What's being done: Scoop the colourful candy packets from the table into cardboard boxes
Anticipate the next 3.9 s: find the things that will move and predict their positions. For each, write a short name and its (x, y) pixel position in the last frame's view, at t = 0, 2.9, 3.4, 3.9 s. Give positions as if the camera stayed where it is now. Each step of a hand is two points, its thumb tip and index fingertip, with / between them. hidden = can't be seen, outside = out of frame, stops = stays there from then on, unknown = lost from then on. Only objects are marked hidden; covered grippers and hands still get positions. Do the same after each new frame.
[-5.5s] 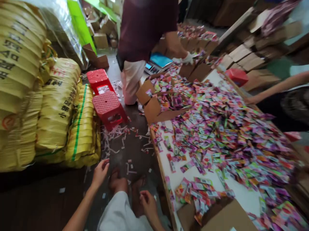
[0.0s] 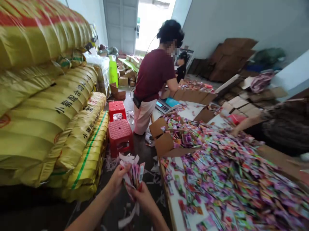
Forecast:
handful of colourful candy packets: (135, 174) (293, 192) hidden hidden
white paper strips: (128, 160) (231, 183) hidden hidden
left hand: (132, 163)/(132, 165) (228, 180)/(212, 177) unknown
right hand: (128, 186)/(129, 180) outside/(292, 184) outside unknown

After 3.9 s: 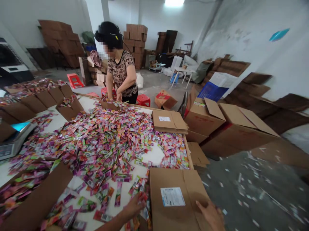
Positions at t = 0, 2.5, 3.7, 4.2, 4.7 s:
folding cardboard box with white label: (178, 200) (100, 199) (104, 193) (101, 197) (101, 194)
left hand: (146, 203)/(144, 198) (94, 195)/(91, 183) unknown
right hand: (196, 199)/(203, 201) (135, 187)/(137, 195) (131, 186)/(137, 178) (131, 186)/(138, 179) (133, 180)/(139, 177)

